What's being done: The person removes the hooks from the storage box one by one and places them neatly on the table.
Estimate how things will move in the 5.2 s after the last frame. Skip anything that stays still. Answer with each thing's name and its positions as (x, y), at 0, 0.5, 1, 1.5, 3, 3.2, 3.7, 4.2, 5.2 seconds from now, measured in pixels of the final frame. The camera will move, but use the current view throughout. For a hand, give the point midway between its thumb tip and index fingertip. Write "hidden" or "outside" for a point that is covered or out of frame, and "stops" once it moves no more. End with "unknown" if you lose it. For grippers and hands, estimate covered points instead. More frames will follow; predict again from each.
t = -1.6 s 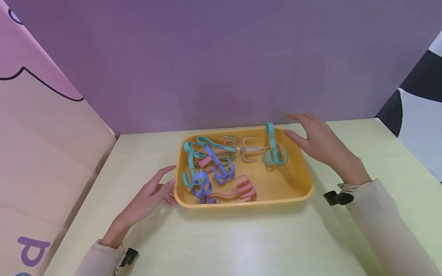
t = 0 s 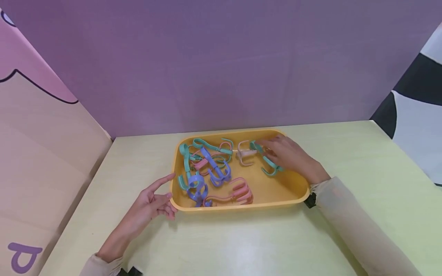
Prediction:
teal four-prong hook: (267, 158) (270, 158) (269, 156) (272, 161) (279, 170) (280, 172) (278, 174) (281, 168) (303, 143)
right hand: (266, 149) (267, 148) (269, 142) (275, 148) (279, 159) (284, 157) (287, 164) (287, 151) (314, 127)

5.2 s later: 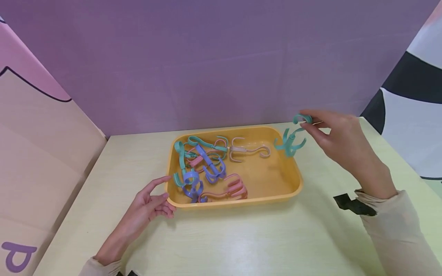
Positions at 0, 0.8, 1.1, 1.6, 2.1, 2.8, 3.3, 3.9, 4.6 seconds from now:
teal four-prong hook: (292, 137) (305, 130) (310, 131) (310, 135) (311, 139) stops
right hand: (306, 123) (320, 114) (323, 115) (322, 119) (323, 124) (317, 120) (281, 132) (267, 148) (270, 156)

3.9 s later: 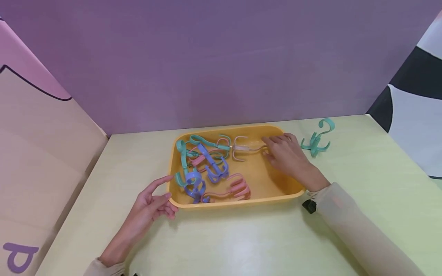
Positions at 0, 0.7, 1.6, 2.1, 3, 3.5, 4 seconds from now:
beige four-prong hook: (249, 149) (249, 150) (250, 149) (263, 154) (273, 152) (271, 150) hidden
right hand: (271, 147) (273, 155) (273, 146) (272, 140) (279, 138) (279, 137) unknown

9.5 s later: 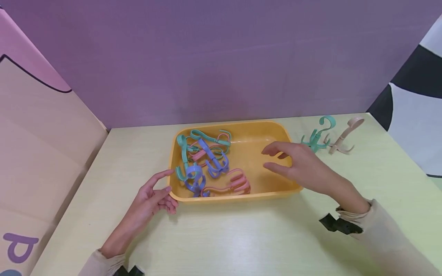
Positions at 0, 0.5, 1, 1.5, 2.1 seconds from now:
right hand: (269, 160) (245, 185) (220, 193) (217, 191) unknown

